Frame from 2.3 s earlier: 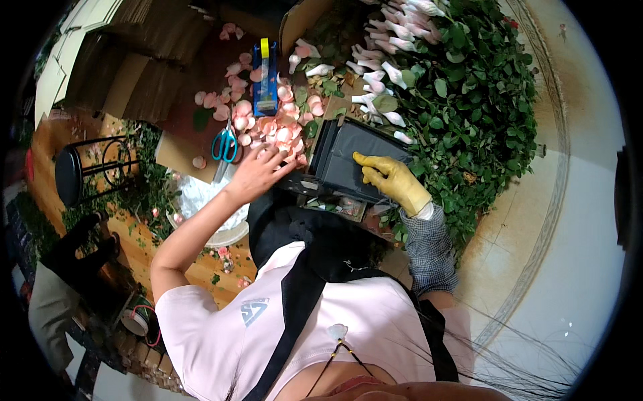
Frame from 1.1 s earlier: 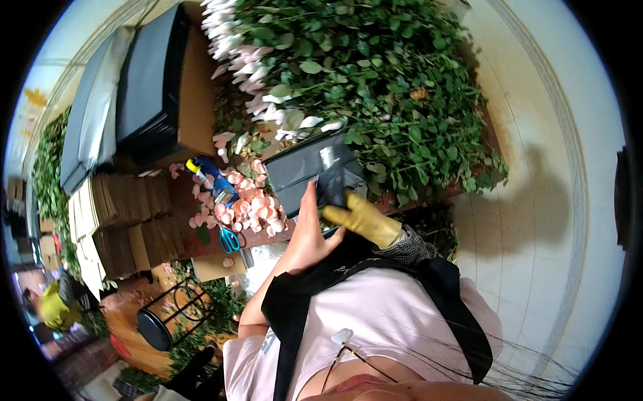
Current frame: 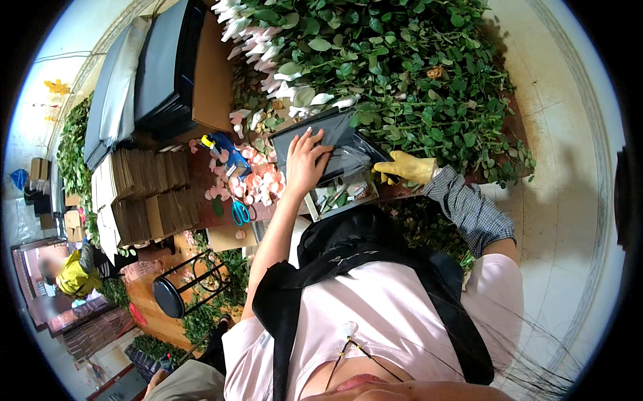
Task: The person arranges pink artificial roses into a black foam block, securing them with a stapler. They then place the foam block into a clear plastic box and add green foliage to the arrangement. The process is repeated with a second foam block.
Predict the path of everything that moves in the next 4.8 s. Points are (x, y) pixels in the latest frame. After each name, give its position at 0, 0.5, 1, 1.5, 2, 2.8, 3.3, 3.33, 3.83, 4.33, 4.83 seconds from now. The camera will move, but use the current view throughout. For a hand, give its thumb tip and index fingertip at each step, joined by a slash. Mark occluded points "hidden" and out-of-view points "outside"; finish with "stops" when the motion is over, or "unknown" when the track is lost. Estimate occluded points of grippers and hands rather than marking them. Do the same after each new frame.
black stapler: (374, 155) (352, 176) (266, 193) stops
pink rose bouquet in black wrap: (327, 148) (327, 148) (327, 148) (327, 148) (327, 148) (327, 148) (327, 148) (327, 148) (327, 148) (327, 148) (310, 155)
left hand: (325, 155)/(327, 148) (302, 215)/(296, 202) (286, 197)/(263, 187) (270, 210)/(261, 205) (267, 215)/(263, 210) (235, 191)/(243, 188) (261, 173)/(267, 172) (264, 170)/(270, 169) (347, 99)/(346, 75) (359, 170)/(371, 161) (351, 138)/(351, 113)
right hand: (376, 167)/(382, 174) (345, 208)/(349, 201) (220, 157)/(221, 146) (257, 178)/(264, 175) (311, 147)/(335, 156) (255, 195)/(261, 202) (268, 217)/(272, 222) (274, 219)/(278, 224) (396, 137)/(392, 153) (399, 159)/(392, 167) (364, 172)/(360, 178)

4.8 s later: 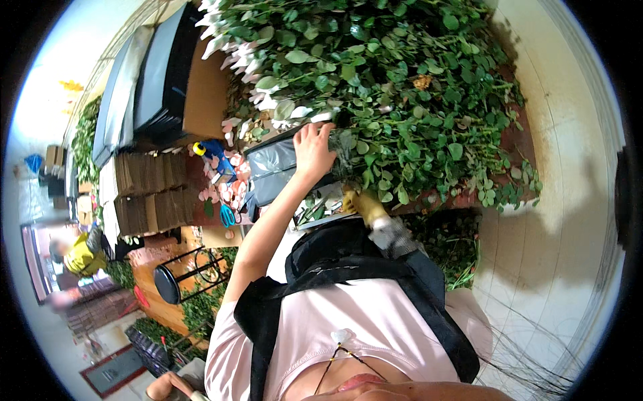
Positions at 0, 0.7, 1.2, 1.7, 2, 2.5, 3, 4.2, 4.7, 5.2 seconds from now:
pink rose bouquet in black wrap: (289, 165) (317, 146) (411, 86) (420, 150) (415, 154) (386, 157) (281, 245) (342, 385) outside outside
left hand: (331, 151)/(332, 125) (274, 181)/(265, 179) (257, 221)/(237, 190) (310, 212)/(264, 134) (301, 220)/(257, 140) (258, 193)/(245, 167) (316, 304)/(250, 276) (360, 386)/(349, 373) outside outside
right hand: (347, 184)/(343, 190) (380, 168)/(377, 157) (425, 166)/(427, 154) (459, 194)/(468, 187) (459, 202)/(468, 196) (477, 157)/(484, 146) (280, 168)/(277, 156) (312, 280)/(312, 275) (307, 285)/(306, 279) (325, 265)/(328, 262)

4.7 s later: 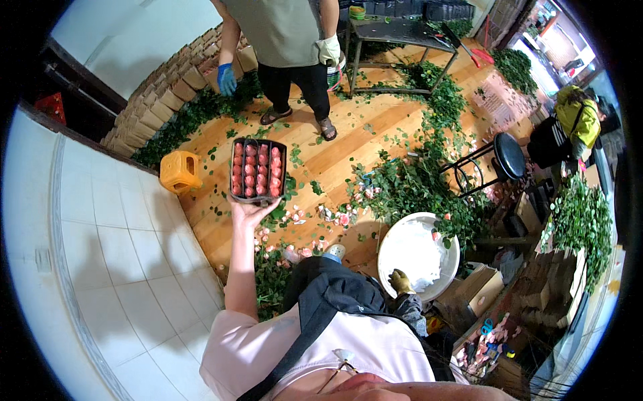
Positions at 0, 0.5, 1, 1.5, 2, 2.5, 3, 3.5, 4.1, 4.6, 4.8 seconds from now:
pink rose bouquet in black wrap: (257, 170) (276, 133) (279, 114) hidden hidden hidden hidden hidden hidden hidden hidden
black corrugated wrapping sheet with clear film: hidden hidden hidden hidden hidden hidden (577, 343) (573, 342) hidden hidden outside
left hand: (232, 181)/(258, 172) (253, 140)/(273, 126) (298, 119)/(308, 118) (451, 280)/(448, 280) (442, 317)/(438, 315) (468, 306)/(465, 306) (567, 326)/(570, 325) (576, 311)/(576, 314) (552, 378)/(555, 381) outside (531, 385)/(518, 390)
right hand: (392, 271)/(393, 269) (388, 301)/(385, 300) (386, 317)/(386, 315) (413, 379)/(419, 379) outside (451, 393)/(458, 395) (452, 396)/(459, 397) (456, 397)/(461, 400) (456, 393)/(461, 395) outside unknown

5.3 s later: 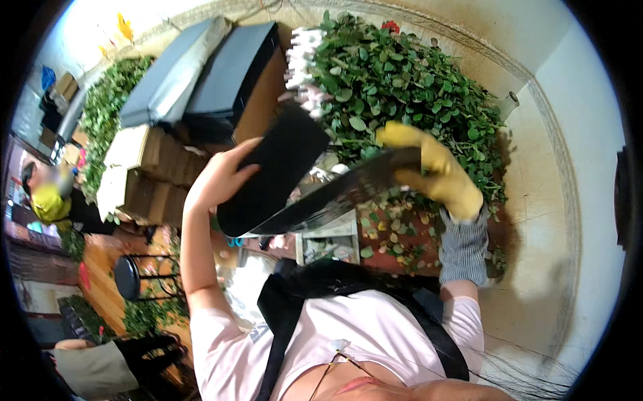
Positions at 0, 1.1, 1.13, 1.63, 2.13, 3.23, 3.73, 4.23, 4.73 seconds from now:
black corrugated wrapping sheet with clear film: (286, 195) (323, 214) (322, 213) (327, 214) (333, 211) (338, 215) (329, 222) (317, 218) (328, 211)
small brown cardboard divider: hidden hidden hidden hidden (168, 199) (187, 207) (311, 224) (305, 220) (309, 216)
left hand: (252, 163)/(255, 137) (322, 227)/(326, 211) (321, 227)/(324, 209) (319, 238)/(321, 213) (305, 222)/(307, 208) (198, 222)/(177, 195) (309, 216)/(302, 219) (309, 219)/(305, 224) (315, 231)/(312, 226)
right hand: (396, 186)/(381, 164) (323, 202)/(320, 187) (323, 199)/(316, 182) (318, 234)/(306, 209) (344, 230)/(334, 200) (344, 232)/(332, 204) (336, 230)/(330, 212) (321, 224)/(314, 214) (328, 253)/(324, 234)

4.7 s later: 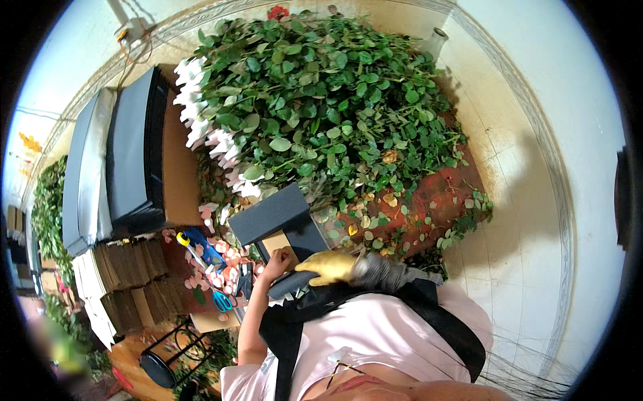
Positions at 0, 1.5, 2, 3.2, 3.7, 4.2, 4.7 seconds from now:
leafy rose stem with white bud sleeve: hidden (351, 241) (338, 240) (338, 240) (338, 240) hidden hidden
leafy rose stem with white bud sleeve: hidden hidden hidden (352, 149) (356, 236) (338, 234) (338, 237)
right hand: (311, 285)/(299, 268) (366, 240)/(362, 238) (345, 152)/(339, 139) (372, 142)/(373, 132) (361, 195)/(368, 189) (341, 217)/(347, 213) (367, 229)/(362, 225)

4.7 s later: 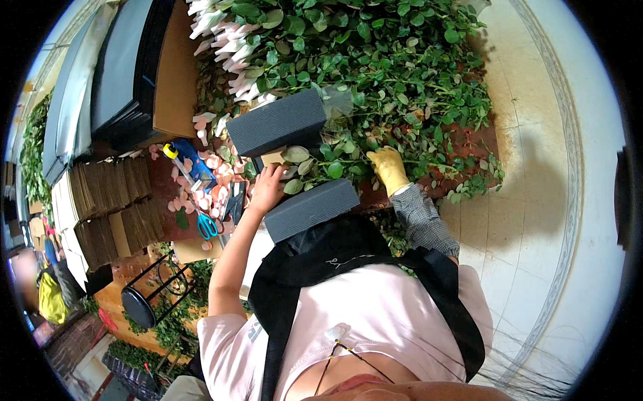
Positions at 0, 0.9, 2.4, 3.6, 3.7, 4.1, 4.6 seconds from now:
right hand: (377, 163)/(372, 157) (350, 119)/(346, 106) (371, 145)/(370, 146) outside outside outside outside

